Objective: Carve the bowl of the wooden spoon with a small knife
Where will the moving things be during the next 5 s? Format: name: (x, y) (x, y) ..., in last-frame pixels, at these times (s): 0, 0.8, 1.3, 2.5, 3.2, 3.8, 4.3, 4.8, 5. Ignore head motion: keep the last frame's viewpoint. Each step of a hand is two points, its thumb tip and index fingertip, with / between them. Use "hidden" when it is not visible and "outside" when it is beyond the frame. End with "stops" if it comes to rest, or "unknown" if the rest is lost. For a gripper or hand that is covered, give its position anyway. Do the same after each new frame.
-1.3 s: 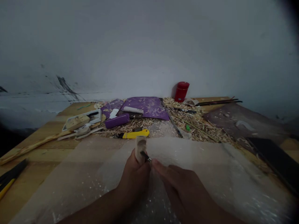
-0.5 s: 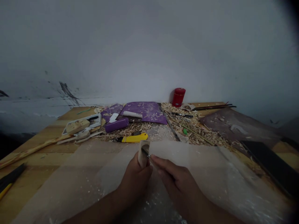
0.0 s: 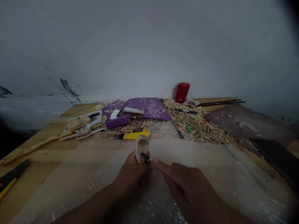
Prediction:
wooden spoon blank: (142, 148) (145, 150) (144, 150) (140, 148) (137, 146) (141, 150) (142, 144) (132, 135) (139, 135)
small carving knife: (150, 160) (151, 156) (151, 162) (147, 162) (147, 158) (149, 160) (155, 155) (157, 154) (158, 154)
left hand: (152, 167)/(147, 159) (160, 166)/(158, 162) (155, 173)/(151, 162) (157, 159)/(152, 160) (153, 160)/(145, 158) (157, 161)/(150, 160) (152, 155)/(147, 153) (141, 143)/(137, 142) (143, 144)/(141, 141)
right hand: (169, 179)/(152, 162) (161, 172)/(150, 157) (167, 178)/(151, 163) (158, 178)/(146, 162) (160, 175)/(149, 157) (161, 183)/(149, 163) (163, 165)/(153, 152) (161, 163)/(155, 150) (161, 163)/(156, 149)

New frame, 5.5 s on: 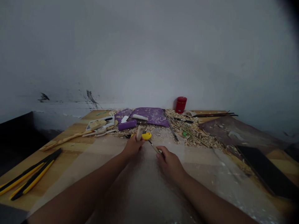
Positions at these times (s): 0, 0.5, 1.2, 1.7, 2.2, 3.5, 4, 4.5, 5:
wooden spoon blank: (139, 133) (141, 136) (134, 135) (141, 139) (143, 142) hidden (139, 143) (141, 145) (143, 145)
small carving knife: (156, 149) (155, 147) (155, 149) (153, 149) (148, 149) (143, 148) (142, 147) (145, 149) (147, 150)
left hand: (144, 142)/(142, 140) (149, 142)/(147, 144) (144, 140)/(142, 142) (148, 145)/(146, 147) (149, 146)/(147, 145) unknown
right hand: (158, 154)/(155, 149) (161, 156)/(156, 148) (161, 157)/(156, 149) (161, 160)/(154, 148) (160, 162)/(151, 151) (156, 166)/(147, 150) (159, 168)/(147, 150) (157, 165)/(149, 148) (162, 167)/(151, 154)

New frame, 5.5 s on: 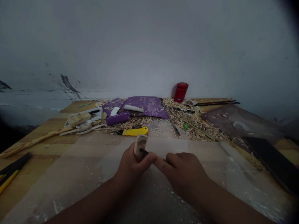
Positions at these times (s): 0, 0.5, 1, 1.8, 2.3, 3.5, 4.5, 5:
wooden spoon blank: (140, 146) (138, 146) (137, 144) (139, 148) (135, 150) (135, 149) (137, 151) (135, 148)
small carving knife: (147, 153) (142, 153) (140, 151) (142, 153) (138, 153) (136, 156) (142, 161) (138, 156)
left hand: (153, 153)/(144, 155) (151, 152)/(143, 154) (149, 149)/(143, 152) (150, 152)/(145, 155) (147, 152)/(144, 159) (148, 153)/(145, 162) (155, 164)/(145, 164) (150, 154)/(145, 161)
right hand: (166, 168)/(151, 157) (157, 171)/(145, 158) (154, 170)/(142, 154) (159, 173)/(145, 160) (152, 177)/(141, 163) (152, 180)/(140, 166) (165, 179)/(149, 168) (153, 181)/(142, 167)

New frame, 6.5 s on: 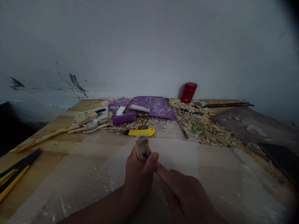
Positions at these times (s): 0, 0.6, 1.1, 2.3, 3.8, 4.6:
wooden spoon blank: (142, 147) (146, 150) (149, 148) (146, 148) (144, 148) (143, 146)
small carving knife: (146, 156) (156, 162) (157, 159) (156, 157) (152, 156) (150, 154)
left hand: (156, 152)/(151, 157) (160, 166)/(156, 152) (157, 156)/(158, 155) (157, 153)/(153, 159) (157, 155)/(152, 155) (157, 153)/(152, 155)
right hand: (166, 186)/(153, 165) (174, 182)/(158, 162) (176, 180)/(158, 158) (166, 173)/(155, 153) (170, 182)/(156, 161) (167, 178)/(154, 158)

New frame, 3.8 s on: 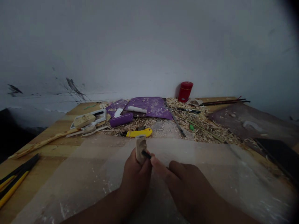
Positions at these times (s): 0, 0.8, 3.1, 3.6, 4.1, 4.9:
small carving knife: (149, 156) (146, 154) (151, 156) (148, 153) (149, 154) (155, 153)
right hand: (167, 181)/(152, 161) (163, 177)/(150, 158) (172, 169)/(154, 158) (165, 174)/(151, 157) (159, 173)/(148, 155) (174, 170)/(158, 154)

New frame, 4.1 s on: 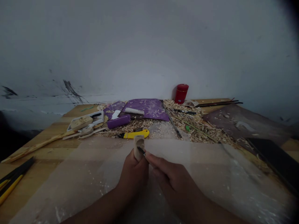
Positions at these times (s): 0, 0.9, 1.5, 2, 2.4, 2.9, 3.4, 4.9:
small carving knife: (145, 154) (151, 153) (153, 155) (152, 154) (156, 154) (152, 155) (153, 157) (146, 155)
right hand: (155, 173)/(144, 155) (169, 170)/(154, 155) (174, 169)/(156, 157) (170, 165)/(155, 156) (165, 161)/(154, 151) (172, 172)/(156, 157) (173, 173)/(156, 159) (158, 172)/(148, 156)

